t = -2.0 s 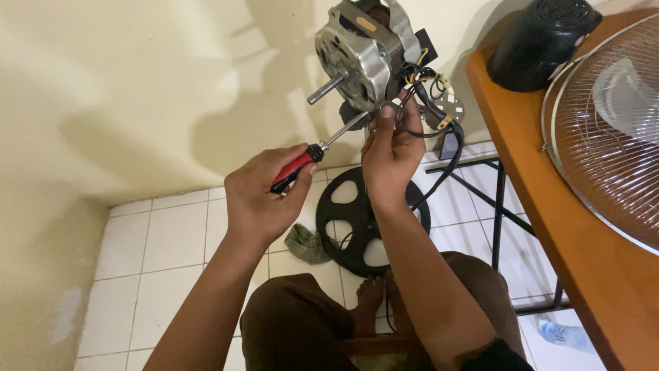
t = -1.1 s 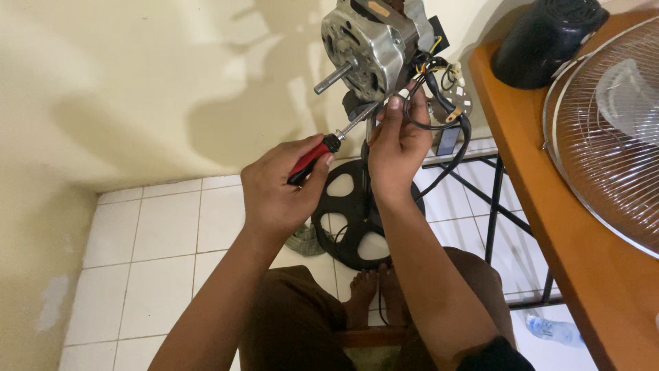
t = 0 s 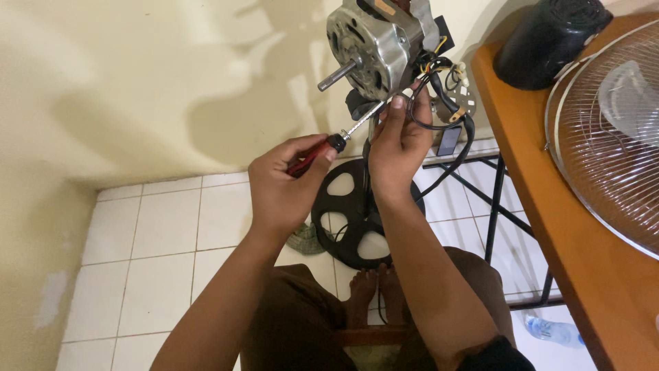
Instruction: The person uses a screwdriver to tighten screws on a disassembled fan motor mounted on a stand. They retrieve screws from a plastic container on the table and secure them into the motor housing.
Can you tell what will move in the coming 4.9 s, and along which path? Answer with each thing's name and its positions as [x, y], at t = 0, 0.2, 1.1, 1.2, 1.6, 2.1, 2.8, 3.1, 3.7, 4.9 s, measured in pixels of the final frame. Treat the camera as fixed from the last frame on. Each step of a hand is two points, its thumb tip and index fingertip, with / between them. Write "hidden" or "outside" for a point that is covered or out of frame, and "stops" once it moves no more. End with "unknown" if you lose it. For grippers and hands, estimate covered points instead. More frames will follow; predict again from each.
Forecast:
red and black screwdriver: [335, 143] [336, 141] [330, 134] [329, 132] [332, 134] [332, 133] [335, 134] [335, 136] [331, 130] [337, 140]
left hand: [331, 150]/[327, 136] [328, 150]/[327, 143] [304, 156]/[298, 142] [303, 161]/[285, 142] [292, 149]/[303, 168] [305, 167]/[289, 154] [304, 157]/[300, 140] [302, 151]/[299, 142] [300, 152]/[294, 138] [312, 162]/[304, 154]

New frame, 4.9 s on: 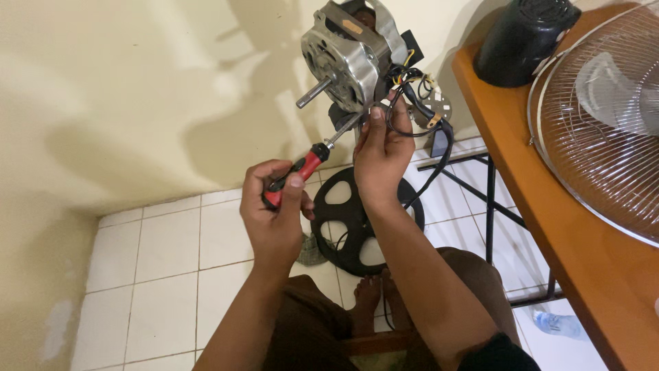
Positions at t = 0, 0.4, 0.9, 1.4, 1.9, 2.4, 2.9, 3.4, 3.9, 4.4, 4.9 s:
left hand: [295, 176]/[288, 168] [294, 182]/[288, 166] [272, 181]/[296, 165] [302, 188]/[298, 166] [300, 187]/[305, 170] [315, 191]/[313, 175] [303, 176]/[304, 163] [287, 176]/[298, 166] [313, 184]/[308, 177] [298, 179]/[290, 166] [297, 183]/[291, 171]

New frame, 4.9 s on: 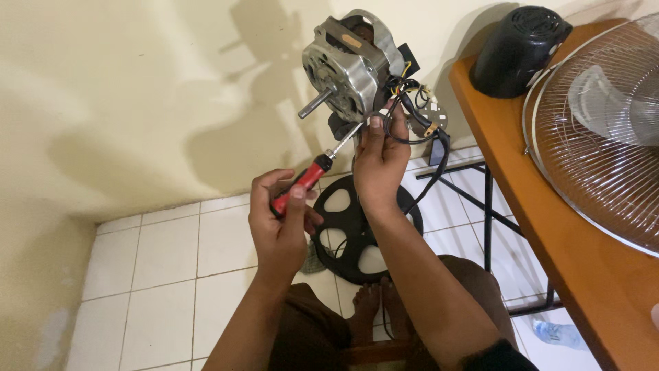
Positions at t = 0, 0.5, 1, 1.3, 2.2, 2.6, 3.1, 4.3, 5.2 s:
left hand: [298, 190]/[293, 179] [305, 188]/[293, 172] [307, 188]/[295, 174] [285, 181]/[297, 167] [304, 192]/[304, 176] [295, 177]/[295, 164] [300, 186]/[295, 172] [304, 191]/[301, 169] [298, 178]/[300, 169]

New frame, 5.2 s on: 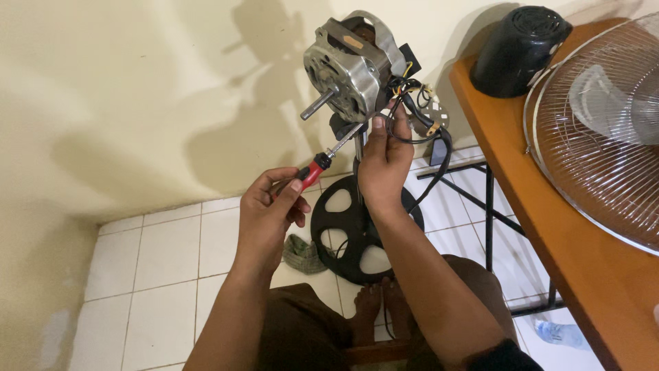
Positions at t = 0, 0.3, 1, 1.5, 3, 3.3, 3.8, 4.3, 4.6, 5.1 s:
left hand: [299, 178]/[301, 168] [305, 176]/[308, 165] [318, 179]/[316, 162] [298, 175]/[298, 158] [297, 171]/[309, 163] [306, 176]/[314, 162] [321, 185]/[330, 171] [317, 190]/[304, 173] [316, 184]/[301, 166] [311, 179]/[303, 161]

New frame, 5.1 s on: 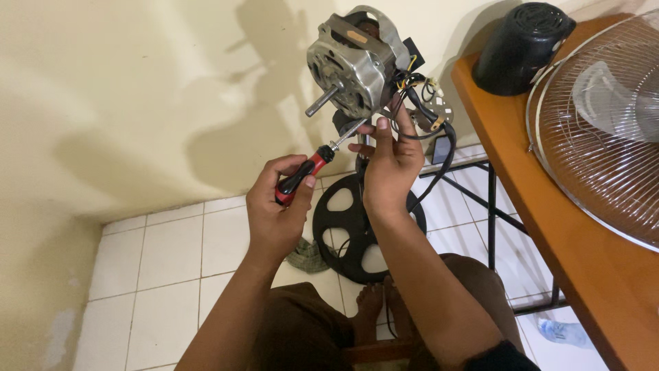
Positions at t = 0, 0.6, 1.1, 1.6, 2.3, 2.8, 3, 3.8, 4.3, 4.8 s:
red and black screwdriver: [324, 155] [330, 158] [336, 157] [330, 154] [332, 160] stops
left hand: [312, 178]/[304, 160] [323, 183]/[314, 157] [324, 184]/[330, 157] [319, 173]/[319, 151] [332, 174]/[329, 150] [335, 176]/[330, 150] [336, 177]/[330, 149] [338, 176]/[329, 147] [340, 176]/[329, 147] [343, 177]/[331, 156]

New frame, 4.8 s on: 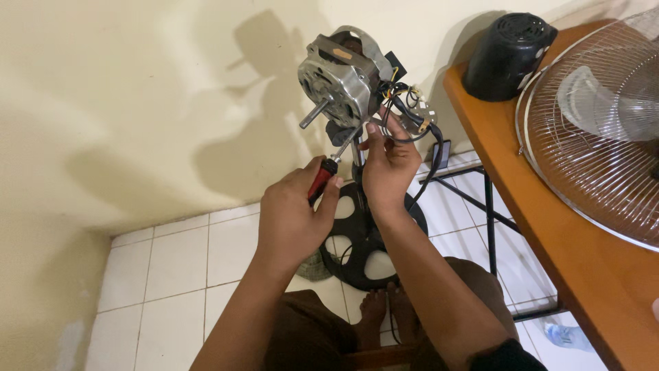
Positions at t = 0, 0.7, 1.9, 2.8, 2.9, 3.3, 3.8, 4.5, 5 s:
red and black screwdriver: [328, 167] [327, 162] [333, 165] [311, 186] [304, 192] [269, 222] [278, 251] [337, 268] [407, 273]
left hand: [336, 182]/[325, 162] [330, 172]/[321, 152] [336, 175]/[330, 155] [317, 196]/[310, 174] [308, 203]/[302, 180] [274, 234]/[267, 208] [280, 262]/[280, 236] [338, 283]/[335, 254] [406, 288]/[402, 259]
right hand: [370, 128]/[378, 111] [372, 128]/[377, 110] [368, 130]/[379, 108] [376, 141]/[382, 125] [377, 148]/[383, 131] [403, 170]/[408, 147] [423, 180]/[426, 159] [501, 221]/[501, 203] [592, 253]/[591, 231]

